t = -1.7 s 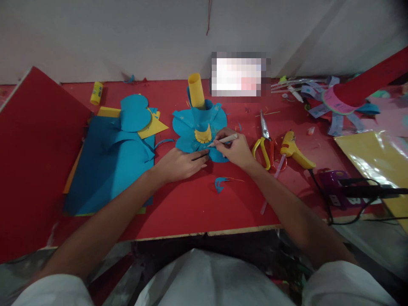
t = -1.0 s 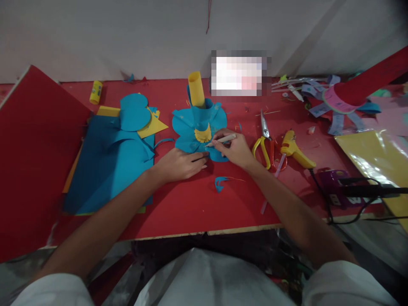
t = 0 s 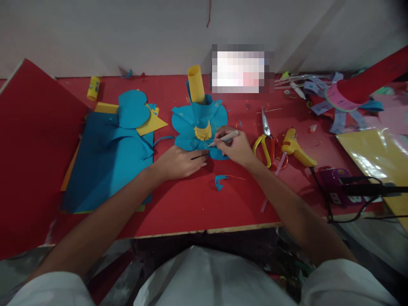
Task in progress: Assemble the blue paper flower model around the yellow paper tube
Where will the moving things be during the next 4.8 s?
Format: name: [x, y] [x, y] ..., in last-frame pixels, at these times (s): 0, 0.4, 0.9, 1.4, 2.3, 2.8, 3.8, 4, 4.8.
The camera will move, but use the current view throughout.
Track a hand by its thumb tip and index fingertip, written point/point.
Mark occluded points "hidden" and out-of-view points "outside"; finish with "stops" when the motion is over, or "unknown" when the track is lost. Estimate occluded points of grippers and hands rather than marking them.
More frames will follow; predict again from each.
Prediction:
silver marker pen: [225, 138] [221, 139] [224, 136] [223, 137] [224, 135] [222, 137] [222, 137] [231, 131] [226, 136]
left hand: [205, 163]/[206, 158] [205, 163]/[206, 158] [205, 163]/[207, 158] [205, 163]/[207, 158] [205, 163]/[207, 158] [205, 163]/[206, 158] [204, 163]/[206, 158] [199, 155]/[195, 156] [192, 140]/[200, 124]
right hand: [213, 140]/[215, 141] [210, 141]/[212, 143] [211, 138]/[215, 139] [211, 138]/[214, 139] [212, 136]/[215, 139] [211, 138]/[213, 139] [210, 139]/[213, 140] [219, 130]/[220, 134] [216, 135]/[211, 127]

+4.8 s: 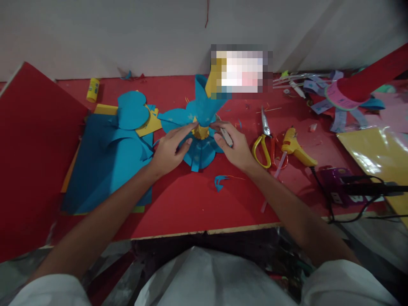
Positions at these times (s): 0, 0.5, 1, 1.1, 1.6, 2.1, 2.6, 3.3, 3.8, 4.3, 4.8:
silver marker pen: [226, 136] [233, 128] [231, 126] [231, 126] [232, 130] [218, 137] [220, 137] [220, 139] [219, 138] [222, 137] [219, 139]
left hand: [192, 140]/[199, 125] [183, 134]/[189, 126] [192, 142]/[198, 126] [191, 141]/[197, 124] [191, 150]/[198, 147] stops
right hand: [215, 135]/[210, 127] [222, 129]/[221, 125] [218, 133]/[217, 120] [217, 133]/[217, 120] [225, 125]/[222, 138] [209, 139]/[205, 141] [210, 138]/[209, 142] [210, 140]/[207, 144] [210, 139]/[207, 143] [211, 139]/[209, 143] [208, 141]/[205, 144]

